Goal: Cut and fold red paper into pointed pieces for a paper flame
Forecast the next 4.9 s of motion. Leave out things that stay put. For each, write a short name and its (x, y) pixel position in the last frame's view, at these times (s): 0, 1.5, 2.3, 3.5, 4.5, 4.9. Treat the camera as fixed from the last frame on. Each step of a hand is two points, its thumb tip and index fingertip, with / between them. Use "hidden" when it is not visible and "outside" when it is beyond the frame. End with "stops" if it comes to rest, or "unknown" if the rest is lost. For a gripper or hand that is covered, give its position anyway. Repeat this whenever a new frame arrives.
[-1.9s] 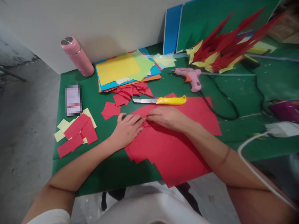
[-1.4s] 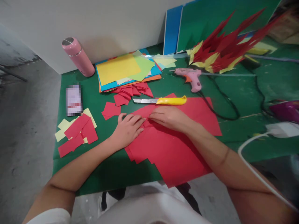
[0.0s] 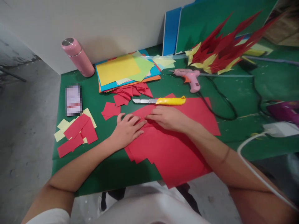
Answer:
small folded red paper piece: (148, 122) (145, 120) (145, 119) (144, 118) stops
left hand: (143, 129)/(145, 121) (142, 128)/(142, 119) (136, 122)/(143, 121) (140, 122)/(141, 123) (140, 121)/(137, 123) (139, 120)/(138, 120)
right hand: (153, 117)/(146, 119) (152, 118)/(147, 119) (149, 120)/(146, 121) (146, 119)/(146, 122) stops

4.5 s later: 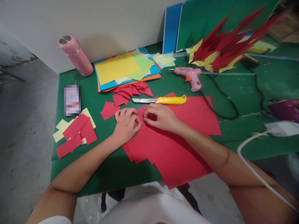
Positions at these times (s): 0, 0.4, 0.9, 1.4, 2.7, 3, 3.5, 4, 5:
small folded red paper piece: (142, 118) (142, 118) (142, 118) (143, 118) (142, 118) (143, 119) (144, 117) (143, 118) (149, 116)
left hand: (140, 121)/(137, 123) (139, 120)/(138, 120) (136, 121)/(139, 121) (140, 119)/(139, 119) (137, 121)/(140, 119) (136, 121)/(140, 118) (137, 121)/(143, 121) (144, 121)/(140, 118) (149, 109)/(142, 113)
right hand: (145, 117)/(146, 119) (146, 118)/(146, 118) (145, 117)/(145, 119) (144, 117)/(146, 119) (144, 118)/(145, 118) (148, 116)/(145, 117) (149, 115)/(145, 115) (144, 119)/(146, 119) (147, 116)/(152, 120)

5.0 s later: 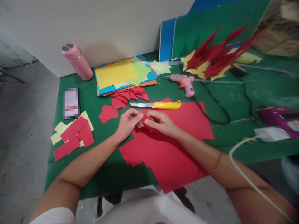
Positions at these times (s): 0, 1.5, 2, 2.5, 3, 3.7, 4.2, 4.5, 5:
left hand: (146, 114)/(139, 117) (147, 116)/(137, 112) (147, 115)/(141, 117) (146, 114)/(138, 118) (147, 117)/(142, 121) (146, 115)/(142, 119) (144, 114)/(142, 114) (144, 113)/(143, 115) (147, 117)/(146, 117)
right hand: (143, 120)/(148, 124) (145, 116)/(149, 120) (146, 116)/(149, 119) (146, 115)/(150, 116) (147, 117)/(148, 118) (148, 119)/(144, 119) (149, 119)/(141, 116) (148, 119)/(142, 117) (147, 115)/(149, 118)

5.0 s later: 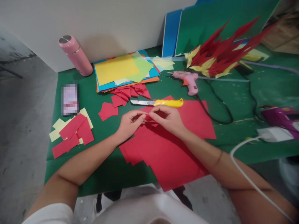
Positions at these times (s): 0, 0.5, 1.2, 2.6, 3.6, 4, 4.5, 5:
small folded red paper piece: (148, 117) (148, 117) (149, 119) (148, 121) (149, 125) (149, 125) (147, 121) (146, 116)
left hand: (148, 115)/(147, 115) (148, 113)/(145, 113) (148, 115)/(143, 116) (148, 115)/(144, 119) (146, 112)/(143, 117) (148, 113)/(143, 117) (141, 109)/(136, 113) (142, 108)/(135, 113)
right hand: (148, 113)/(150, 117) (146, 115)/(150, 117) (146, 115)/(150, 119) (147, 117)/(150, 120) (146, 118)/(149, 120) (145, 116)/(150, 120) (145, 119)/(148, 120) (147, 115)/(152, 117)

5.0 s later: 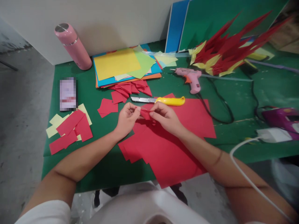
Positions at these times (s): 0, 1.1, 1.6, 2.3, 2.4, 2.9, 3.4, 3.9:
small folded red paper piece: (147, 113) (147, 116) (147, 116) (146, 118) (146, 118) (146, 119) (149, 113) (149, 109)
left hand: (143, 105)/(135, 110) (145, 107)/(138, 111) (146, 107)/(139, 110) (146, 109)/(139, 114) (145, 108)/(137, 114) (146, 107)/(138, 112) (146, 108)/(140, 111) (145, 108)/(140, 106)
right hand: (147, 113)/(153, 114) (147, 114)/(151, 118) (146, 114)/(151, 117) (145, 116)/(150, 119) (145, 116)/(150, 119) (145, 116)/(151, 120) (152, 108)/(156, 113) (154, 112)/(151, 108)

